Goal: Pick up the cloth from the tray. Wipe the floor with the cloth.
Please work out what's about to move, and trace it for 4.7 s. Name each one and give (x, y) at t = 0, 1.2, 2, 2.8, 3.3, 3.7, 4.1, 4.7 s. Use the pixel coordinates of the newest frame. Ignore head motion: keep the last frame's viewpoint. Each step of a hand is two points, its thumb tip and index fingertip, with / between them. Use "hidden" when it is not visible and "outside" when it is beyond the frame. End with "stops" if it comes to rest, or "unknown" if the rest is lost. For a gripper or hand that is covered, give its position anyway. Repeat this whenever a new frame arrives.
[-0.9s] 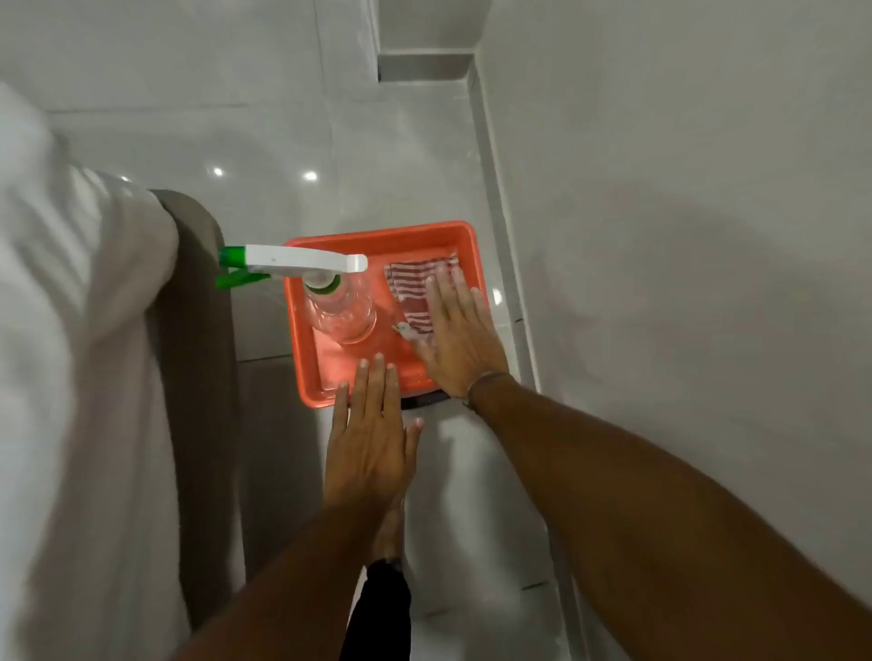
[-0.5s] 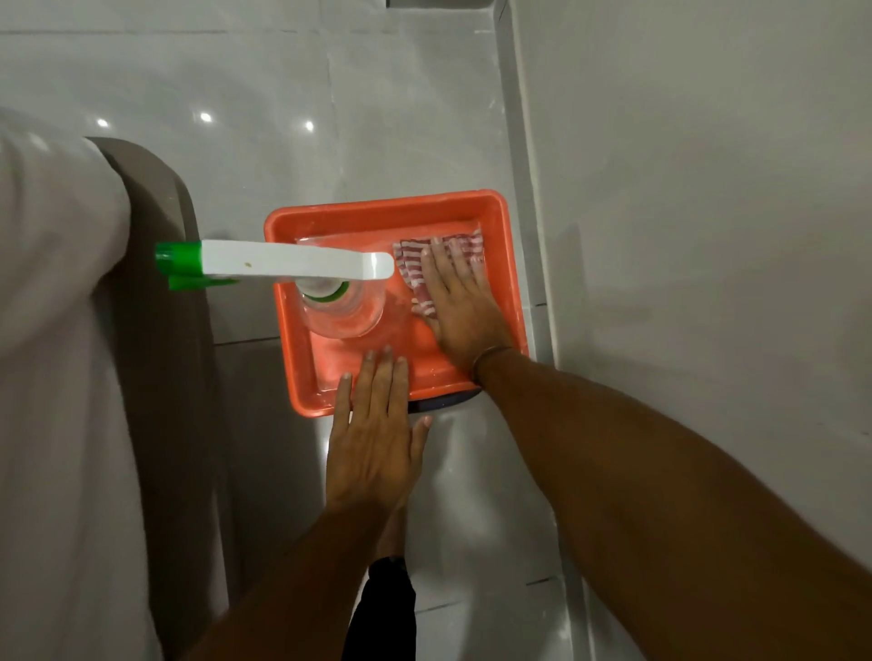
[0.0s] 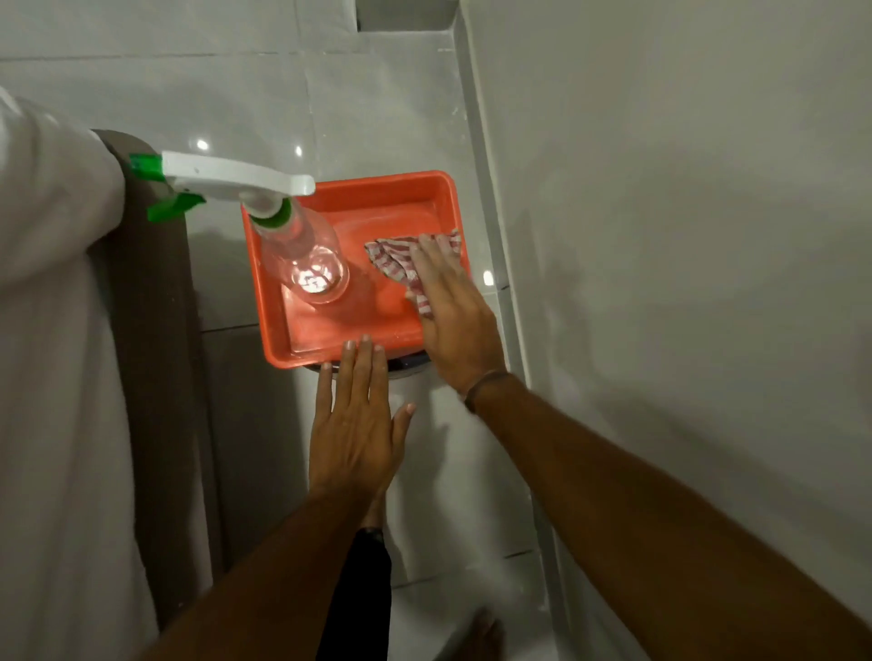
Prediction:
red and white striped cloth: (416, 267) (477, 424) (495, 421) (514, 527) (520, 569) (498, 439) (493, 413) (504, 484)
left hand: (407, 403)/(373, 350) (443, 478)/(429, 443) stops
right hand: (422, 303)/(427, 257) (460, 439)/(478, 407) (488, 439)/(500, 413) (508, 544)/(518, 518) (513, 581)/(524, 554) (489, 454)/(503, 428) (484, 431)/(500, 404) (497, 497)/(510, 471)

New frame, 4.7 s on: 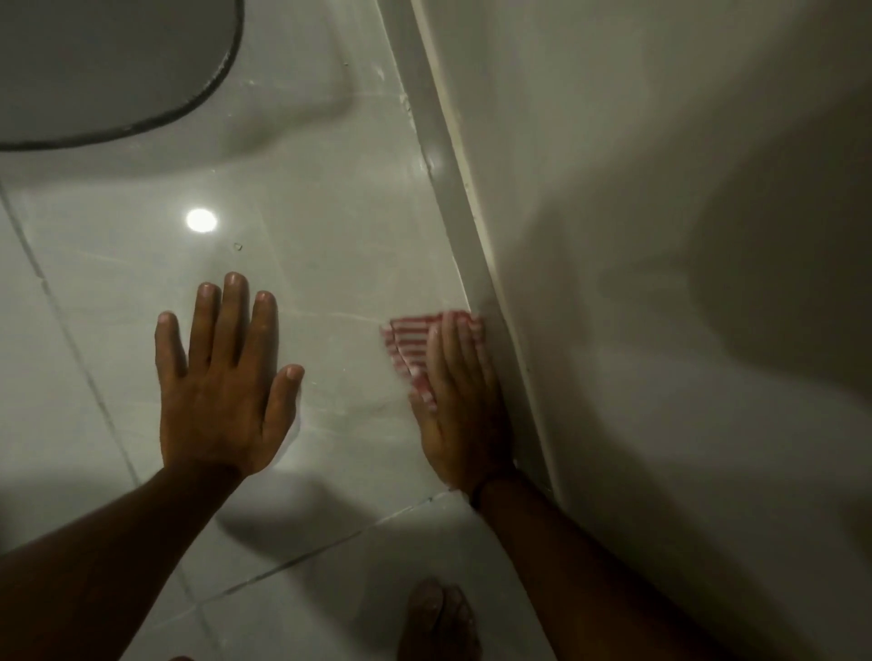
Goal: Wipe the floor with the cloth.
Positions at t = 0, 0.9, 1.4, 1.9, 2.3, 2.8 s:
red and white striped cloth: (432, 353) (458, 428) (371, 165) (443, 371) (515, 550) hidden
left hand: (288, 364)/(247, 294) (288, 366)/(252, 294) (288, 366)/(249, 295) (294, 427)/(255, 359) outside/(115, 521) unknown
right hand: (420, 381)/(441, 327) (431, 457)/(463, 397) (361, 198)/(380, 139) (449, 407)/(453, 361) (509, 583)/(503, 496) unknown

